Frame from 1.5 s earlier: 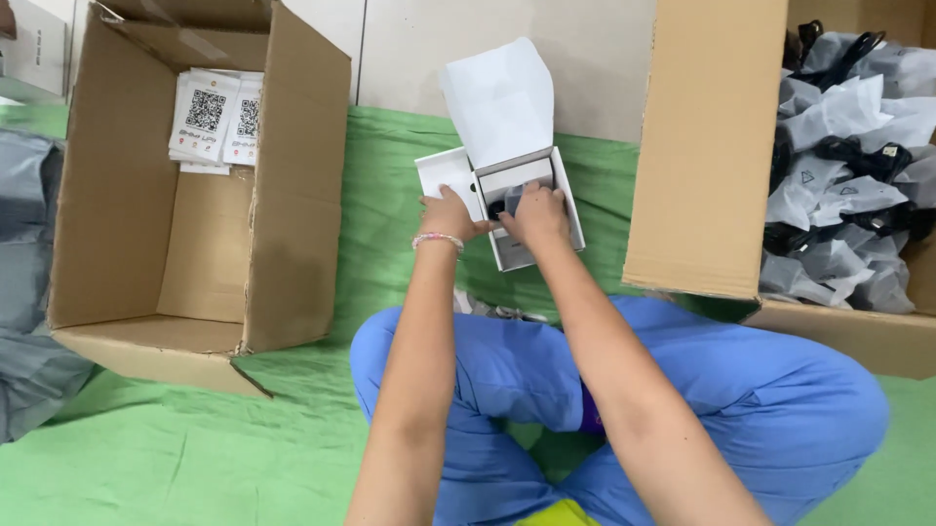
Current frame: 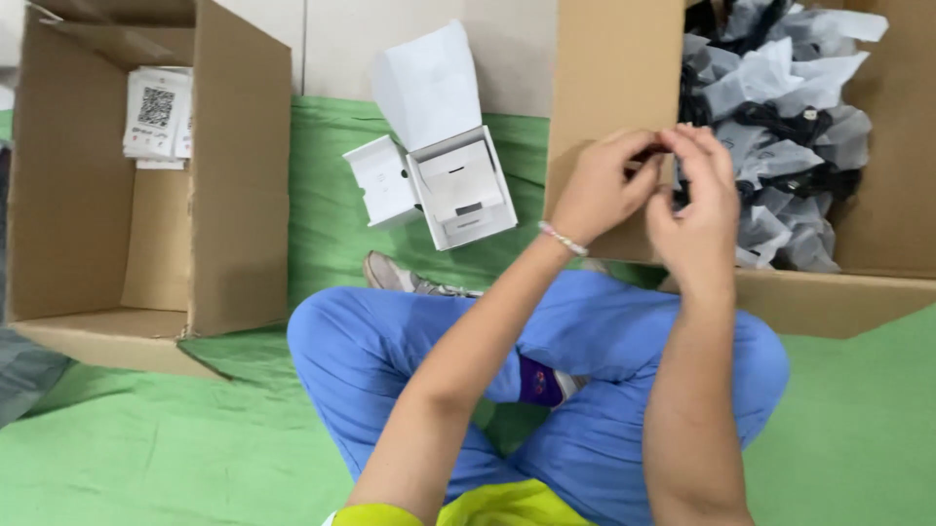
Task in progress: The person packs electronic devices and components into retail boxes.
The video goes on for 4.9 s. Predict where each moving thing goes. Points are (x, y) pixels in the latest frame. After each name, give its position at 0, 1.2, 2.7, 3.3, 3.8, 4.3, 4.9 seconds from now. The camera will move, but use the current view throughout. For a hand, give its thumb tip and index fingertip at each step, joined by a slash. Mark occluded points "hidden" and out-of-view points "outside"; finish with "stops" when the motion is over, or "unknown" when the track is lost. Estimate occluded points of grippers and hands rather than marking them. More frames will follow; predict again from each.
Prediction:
white folded cardboard insert: (380, 181) (432, 203) (459, 187) stops
left hand: (658, 160)/(664, 139) (380, 211)/(383, 198) (434, 216)/(418, 164) (442, 213)/(427, 169) (382, 113)/(384, 117) (385, 112)/(413, 104) (382, 148)/(390, 132)
right hand: (669, 188)/(670, 137) (486, 175)/(475, 153) (501, 187)/(494, 154) (495, 195)/(482, 175) (496, 208)/(498, 145) (492, 192)/(505, 135) (488, 163)/(485, 128)

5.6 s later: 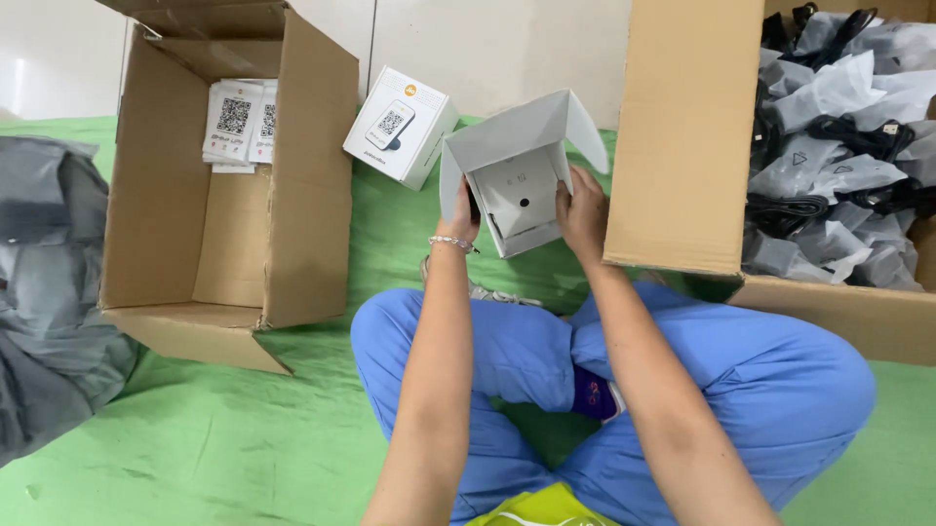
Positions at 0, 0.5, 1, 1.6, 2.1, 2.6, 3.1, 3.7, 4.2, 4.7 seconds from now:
white JioVoiceBox retail box: (521, 193) (521, 200) (522, 200) (505, 195) (502, 186) (504, 180) (523, 180) (513, 146) outside outside
left hand: (461, 166)/(475, 155) (462, 168)/(473, 158) (491, 197)/(480, 183) (481, 186)/(447, 178) (505, 239)/(480, 197) (502, 239)/(475, 195) (500, 197)/(474, 154) (456, 155)/(461, 145) (785, 202)/(795, 109) outside
right hand: (561, 183)/(562, 164) (562, 191)/(562, 167) (575, 226)/(590, 178) (529, 226)/(542, 204) (526, 242)/(538, 217) (529, 230)/(536, 215) (564, 192)/(583, 157) (543, 195)/(558, 159) outside outside

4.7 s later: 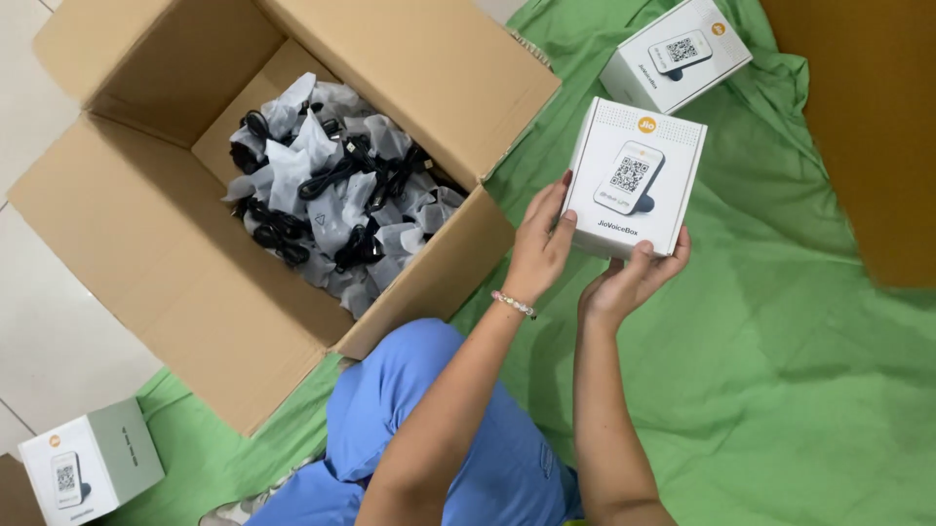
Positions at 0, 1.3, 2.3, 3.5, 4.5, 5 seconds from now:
white JioVoiceBox retail box: (91, 465) (91, 465) (227, 388) (168, 422) (177, 417) (196, 402)
white folded cardboard insert: hidden hidden hidden hidden (167, 416) (220, 386)
left hand: (570, 212)/(568, 179) (132, 336)/(117, 325) (219, 395)/(241, 379) (170, 438)/(222, 425) (157, 413)/(78, 411) (257, 399)/(210, 373)
right hand: (648, 242)/(683, 227) (129, 318)/(112, 320) (251, 376)/(263, 345) (247, 430)/(188, 436) (274, 414)/(272, 415) (263, 428)/(259, 416)

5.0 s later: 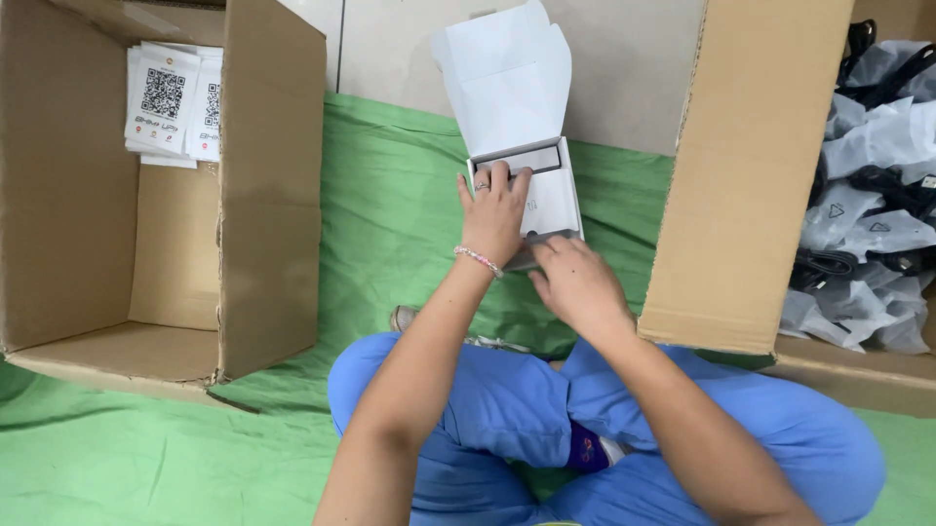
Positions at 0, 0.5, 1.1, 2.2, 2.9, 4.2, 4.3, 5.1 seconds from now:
white JioVoiceBox retail box: (526, 202) (530, 196) (537, 189) (537, 189) (537, 189) (608, 199) (605, 210) (573, 214)
white folded cardboard insert: (538, 202) (425, 181) (429, 203) (429, 203) (429, 203) (429, 203) (429, 203) (457, 147)
black cable in translucent wrap: hidden (524, 187) (528, 177) outside hidden hidden hidden hidden
large cardboard carton of cables: (848, 205) (848, 205) (848, 205) (848, 205) (908, 222) (887, 217) (885, 221) (932, 237)
left hand: (516, 229)/(522, 168) (428, 228)/(380, 163) (522, 203)/(509, 170) outside (734, 230)/(735, 164) (553, 249)/(558, 243) (555, 255)/(557, 249) (444, 208)/(396, 131)
right hand: (536, 281)/(540, 265) (532, 247)/(533, 233) (529, 215)/(552, 165) (910, 240)/outside (747, 248)/(818, 166) (647, 237)/(657, 200) (641, 233)/(660, 182) (618, 216)/(637, 163)

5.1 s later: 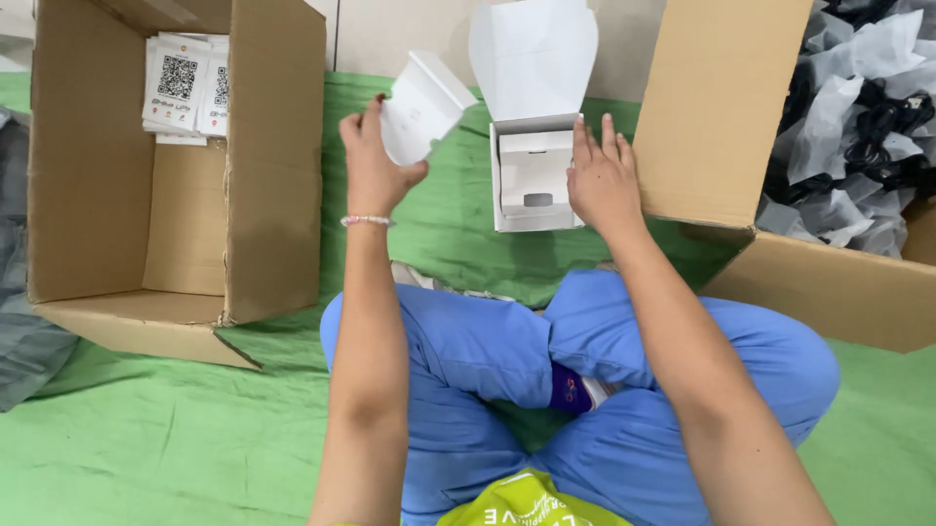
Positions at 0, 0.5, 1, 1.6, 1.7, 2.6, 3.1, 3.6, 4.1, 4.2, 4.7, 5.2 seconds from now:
white JioVoiceBox retail box: (537, 174) (527, 175) (530, 175) (533, 170) (531, 170) (531, 165) (534, 163) (530, 172) (527, 169) (527, 171) (525, 175) (513, 173)
white folded cardboard insert: (424, 108) (535, 163) (534, 166) (531, 162) (529, 163) (529, 152) (533, 152) (533, 161) (517, 156) stops
left hand: (420, 170)/(375, 102) (519, 208)/(502, 131) (519, 218)/(503, 134) (503, 205)/(494, 132) (504, 200)/(494, 127) (499, 193)/(497, 113) (509, 189)/(498, 127) (510, 211)/(509, 123) (464, 52)/(456, 62) (444, 37)/(478, 55) (445, 104)/(487, 92) (475, 159)/(443, 102)
right hand: (574, 169)/(584, 119) (573, 186)/(566, 143) (580, 195)/(580, 155) (583, 186)/(580, 143) (582, 186)/(578, 145) (579, 184)/(580, 142) (574, 185)/(591, 137) (575, 184)/(581, 128) (583, 173)/(581, 115) (580, 174)/(579, 116) (568, 181)/(576, 119) (549, 189)/(578, 120)

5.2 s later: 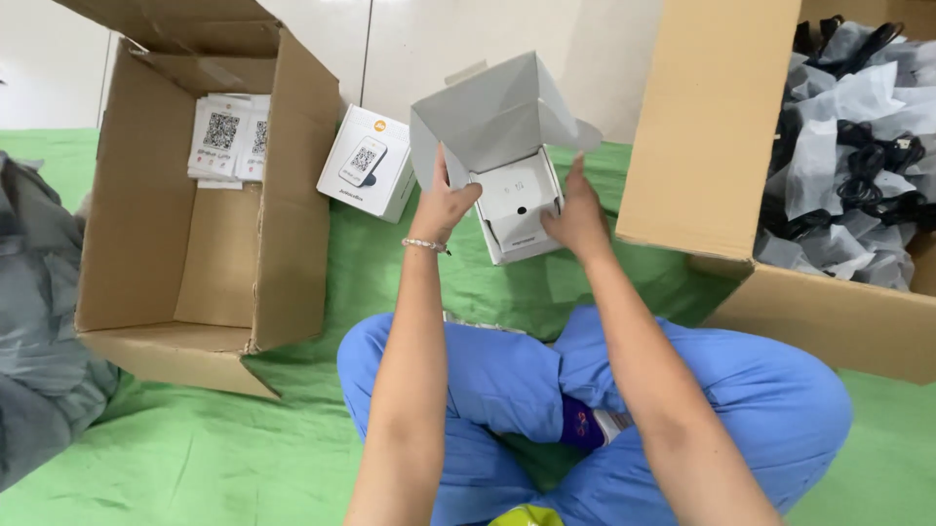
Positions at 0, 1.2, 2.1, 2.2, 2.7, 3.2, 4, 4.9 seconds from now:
white JioVoiceBox retail box: (516, 202) (510, 191) (514, 183) (511, 186) (508, 201) (506, 201) (511, 186) (512, 168)
left hand: (480, 186)/(451, 137) (492, 219)/(471, 162) (464, 210)/(477, 164) (466, 190)/(476, 163) (497, 222)/(462, 161) (500, 228)/(475, 242) (509, 238)/(466, 186) (446, 169)/(456, 157)
right hand: (550, 216)/(575, 153) (556, 175)/(552, 165) (544, 229)/(565, 153) (550, 237)/(540, 188) (624, 227)/(580, 196) (534, 252)/(551, 219) (538, 240)/(559, 182) (535, 197)/(553, 160)

